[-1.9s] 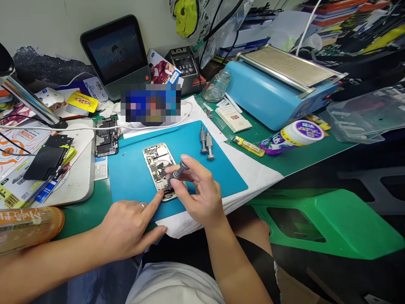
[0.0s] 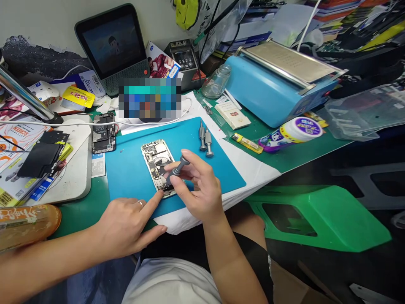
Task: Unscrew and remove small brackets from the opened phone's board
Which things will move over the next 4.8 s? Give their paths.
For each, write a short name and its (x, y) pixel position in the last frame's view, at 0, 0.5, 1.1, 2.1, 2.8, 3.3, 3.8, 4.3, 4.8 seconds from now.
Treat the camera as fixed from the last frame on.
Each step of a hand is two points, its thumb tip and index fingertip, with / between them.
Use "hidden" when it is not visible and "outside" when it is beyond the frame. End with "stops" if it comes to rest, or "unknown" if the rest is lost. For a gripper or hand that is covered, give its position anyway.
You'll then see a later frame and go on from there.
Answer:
left hand: (165, 226)/(162, 192) (162, 222)/(159, 190) (162, 220)/(159, 184) (160, 219)/(165, 189) (159, 216)/(162, 184) (158, 217)/(164, 194) stops

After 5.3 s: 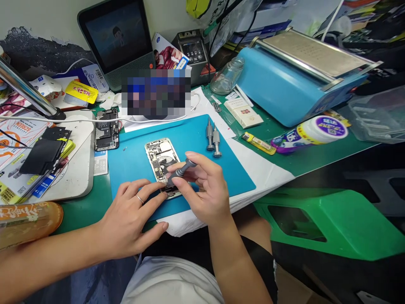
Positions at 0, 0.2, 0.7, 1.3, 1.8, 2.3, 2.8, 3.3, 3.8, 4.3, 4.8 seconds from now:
grey precision screwdriver with Y-marked cap: (180, 171) (182, 172) (196, 169) (195, 168) (213, 262) (222, 288) (196, 132) (204, 138) stops
dark grey precision screwdriver: (209, 133) (209, 133) (209, 133) (209, 133) (209, 133) (209, 133) (209, 133) (209, 133) (212, 144) (230, 145) (263, 147)
silver precision screwdriver: (216, 141) (216, 141) (216, 141) (216, 141) (216, 141) (216, 141) (216, 141) (216, 141) (216, 141) (208, 139) (212, 142)
left hand: (164, 222)/(168, 196) (163, 221)/(168, 196) (160, 216)/(164, 186) (161, 213)/(154, 169) (157, 216)/(156, 220) (157, 217)/(153, 222) (160, 215)/(164, 204) (160, 216)/(165, 204) (160, 216)/(164, 204) (159, 218)/(164, 206) (161, 218)/(169, 196)
right hand: (175, 181)/(185, 156) (176, 182)/(188, 156) (184, 181)/(210, 156) (184, 178)/(210, 152) (195, 229)/(182, 219) (185, 236)/(177, 240) (207, 130)/(192, 136) (223, 128)/(205, 129) (221, 137)/(210, 141) (230, 133)/(217, 138) (244, 155)/(278, 126)

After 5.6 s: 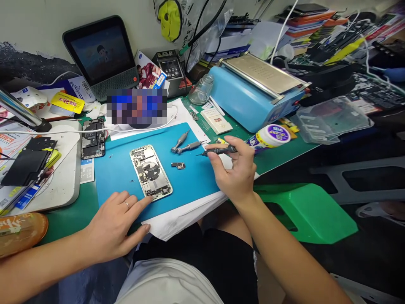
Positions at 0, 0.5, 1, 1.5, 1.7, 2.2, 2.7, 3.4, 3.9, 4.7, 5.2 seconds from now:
dark grey precision screwdriver: (221, 150) (160, 174) (142, 178) (138, 181) (135, 184) (118, 196) (126, 201) (127, 203) (129, 201) (131, 198) (124, 202)
right hand: (207, 156)/(223, 138) (169, 183)/(177, 162) (159, 189)/(157, 172) (158, 189)/(155, 172) (156, 191)/(154, 177) (149, 192)/(138, 180) (148, 195)/(142, 183) (154, 189)/(148, 177) (147, 192)/(145, 179) (152, 189)/(149, 175) (151, 190)/(150, 174)

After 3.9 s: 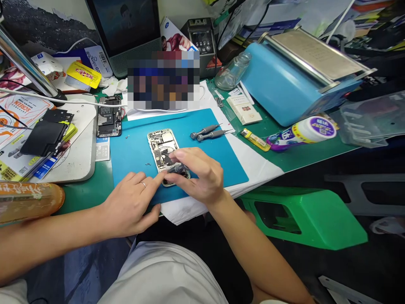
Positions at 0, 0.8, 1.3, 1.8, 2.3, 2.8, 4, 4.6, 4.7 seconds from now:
dark grey precision screwdriver: (178, 169) (180, 167) (178, 167) (186, 161) (185, 164) (180, 170) (194, 156) (202, 153) (201, 152)
right hand: (168, 173)/(175, 155) (173, 170)/(180, 151) (173, 171)/(183, 150) (177, 168)/(193, 144) (176, 170)/(189, 149) (173, 176)/(187, 154) (180, 168)/(200, 135) (186, 163)/(214, 130) (184, 164)/(211, 131)

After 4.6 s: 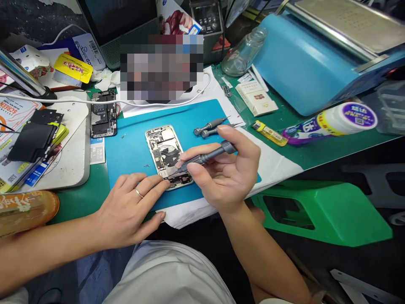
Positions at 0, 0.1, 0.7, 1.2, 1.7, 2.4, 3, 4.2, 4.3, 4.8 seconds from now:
left hand: (162, 209)/(169, 183) (162, 208)/(169, 182) (162, 210)/(170, 183) (162, 209)/(171, 184) (161, 210)/(169, 186) (162, 208)/(173, 192) (164, 212)/(173, 193) (167, 223)/(179, 189) (167, 226)/(180, 189) (170, 232)/(180, 185)
right hand: (186, 168)/(221, 131) (184, 170)/(216, 131) (181, 173)/(211, 136) (182, 173)/(212, 135) (188, 167)/(218, 132) (184, 163)/(201, 127) (188, 159)/(203, 127) (186, 163)/(200, 129) (186, 164)/(197, 131) (188, 171)/(208, 139)

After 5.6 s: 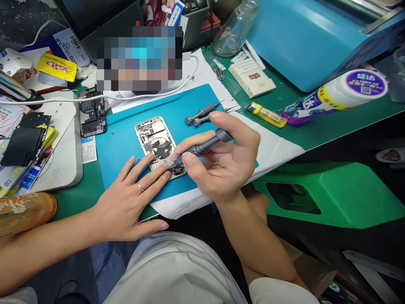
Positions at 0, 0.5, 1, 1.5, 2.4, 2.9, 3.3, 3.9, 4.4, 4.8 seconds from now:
dark grey precision screwdriver: (204, 146) (201, 140) (184, 141) (182, 141) (182, 141) (183, 140) stops
left hand: (167, 227)/(171, 174) (161, 216)/(167, 181) (154, 199)/(157, 171) (153, 201)/(159, 180) (156, 201)/(158, 178) (153, 199)/(158, 178) stops
right hand: (186, 157)/(216, 119) (184, 151)/(209, 114) (171, 154)/(180, 123) (170, 155)/(177, 124) (171, 153)/(178, 120) (171, 152)/(179, 120) (171, 153)/(178, 120) (170, 149)/(178, 123) stops

